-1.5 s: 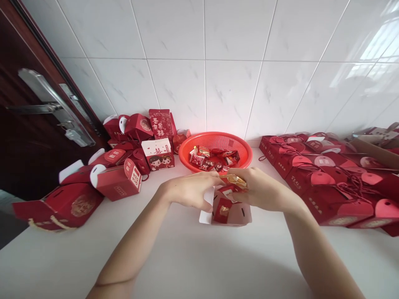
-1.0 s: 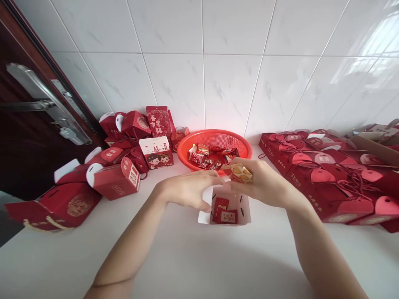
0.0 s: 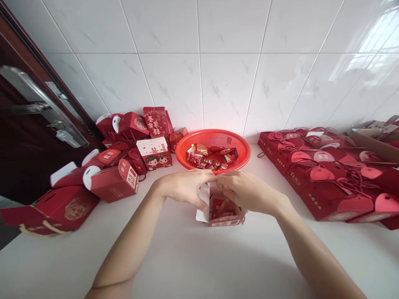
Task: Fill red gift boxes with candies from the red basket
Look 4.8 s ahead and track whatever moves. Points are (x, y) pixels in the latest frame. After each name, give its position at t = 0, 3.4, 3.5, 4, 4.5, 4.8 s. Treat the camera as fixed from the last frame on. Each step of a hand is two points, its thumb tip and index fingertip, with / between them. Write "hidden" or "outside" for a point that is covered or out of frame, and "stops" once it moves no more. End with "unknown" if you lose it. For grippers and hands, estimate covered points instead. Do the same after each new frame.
left hand: (207, 211)/(227, 184) (212, 160)/(211, 162) (213, 155)/(211, 158) (203, 157)/(211, 159) (205, 157)/(213, 155) (205, 161)/(212, 161)
right hand: (231, 190)/(220, 198) (245, 194)/(228, 183) (246, 192)/(229, 181) (250, 184)/(238, 175) (252, 181)/(240, 172) (253, 181)/(242, 173)

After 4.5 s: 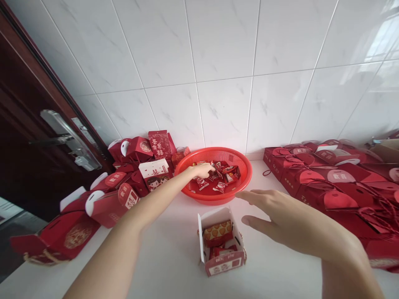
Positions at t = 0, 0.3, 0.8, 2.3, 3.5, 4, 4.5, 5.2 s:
left hand: (206, 177)/(215, 174) (206, 181)/(214, 181) (209, 174)/(219, 170) (227, 181)/(232, 180) (198, 183)/(207, 176) (202, 197)/(202, 193) (205, 178)/(207, 176) (212, 188)/(220, 176)
right hand: (247, 214)/(235, 201) (248, 215)/(237, 202) (249, 214)/(238, 199) (252, 213)/(240, 196) stops

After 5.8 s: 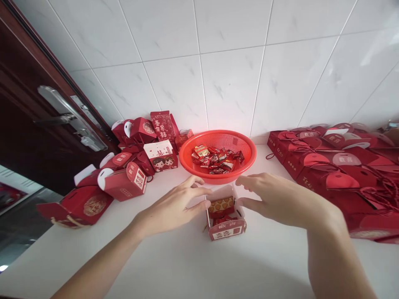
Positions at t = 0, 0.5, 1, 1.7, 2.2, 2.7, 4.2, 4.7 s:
small red gift box with rope handles: (225, 216) (229, 241) (233, 242) (223, 220) (222, 219) (224, 217) (227, 225) (238, 234)
left hand: (208, 202)/(214, 194) (200, 247)/(231, 208) (200, 242)/(228, 206) (203, 211)/(221, 186) (219, 197)/(224, 184) (227, 204)/(230, 186) (224, 213)/(225, 195) (223, 181)/(228, 170)
right hand: (243, 195)/(239, 194) (255, 237)/(233, 210) (259, 246)/(258, 209) (243, 224)/(245, 194) (225, 230)/(224, 211) (228, 225)/(226, 213) (252, 198)/(252, 203) (236, 202)/(235, 199)

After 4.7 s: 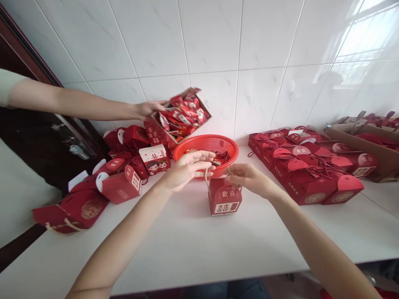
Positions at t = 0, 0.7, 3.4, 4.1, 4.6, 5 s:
small red gift box with rope handles: (225, 197) (237, 188) hidden hidden hidden hidden
left hand: (213, 164)/(216, 158) (244, 179)/(240, 154) (240, 220)/(240, 220) (178, 157)/(177, 156) (147, 144)/(147, 142) (154, 144)/(152, 151)
right hand: (223, 179)/(222, 179) (232, 164)/(240, 171) (312, 143)/(310, 142) (190, 264)/(198, 267) unknown

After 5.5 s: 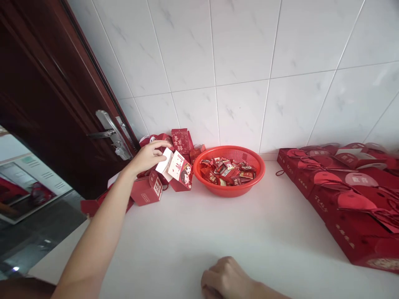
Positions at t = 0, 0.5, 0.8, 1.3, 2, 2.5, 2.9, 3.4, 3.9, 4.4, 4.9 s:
red and white cartoon couple gift box: (177, 170) (218, 217) (236, 217) (233, 213) (232, 207) (238, 200) (232, 201) (225, 203) (226, 206) stops
red snack packet with gold emblem: hidden hidden hidden hidden hidden hidden hidden hidden hidden (236, 164) (239, 156)
left hand: (167, 158)/(172, 148) (214, 193)/(226, 194) (240, 213)/(247, 218) (238, 217)/(249, 208) (225, 194)/(235, 197) (227, 200)/(240, 190) (220, 195)/(234, 191) (222, 182)/(229, 180) (220, 185)/(223, 177) (227, 178)/(230, 167) (222, 159)/(224, 152)
right hand: (205, 288)/(208, 296) (231, 225)/(234, 200) (240, 224)/(239, 201) (249, 230)/(240, 215) (247, 227)/(242, 215) (251, 215)/(247, 202) (244, 215)/(238, 199) (246, 163)/(244, 163) (235, 181)/(229, 168) (235, 160)/(239, 165) (243, 150)/(248, 160)

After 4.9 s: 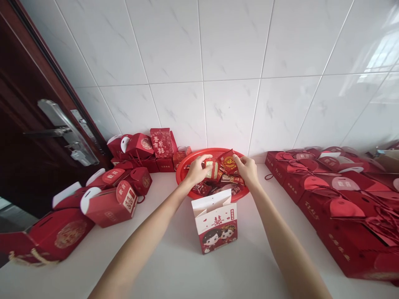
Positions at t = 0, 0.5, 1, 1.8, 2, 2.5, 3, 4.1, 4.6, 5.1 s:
red snack packet with gold emblem: (229, 162) (231, 159) (244, 153) (254, 153) (254, 154) (243, 156) (242, 156) (247, 154) (247, 155) (244, 157)
pale gold and red wrapped candy: (211, 170) (203, 161) (209, 162) hidden hidden hidden hidden hidden hidden hidden
small red wrapped candy: hidden hidden hidden hidden (231, 160) (231, 154) (234, 159) (239, 160) stops
left hand: (210, 165)/(213, 157) (206, 161)/(206, 163) (203, 165)/(208, 169) unknown
right hand: (233, 155)/(238, 166) (233, 156)/(235, 157) (243, 151)/(244, 155) (253, 150)/(254, 152) (254, 151)/(254, 152) (239, 153)/(240, 152) (236, 154)/(238, 152) (241, 153)/(244, 153) (240, 153)/(243, 151) (236, 153)/(239, 153)

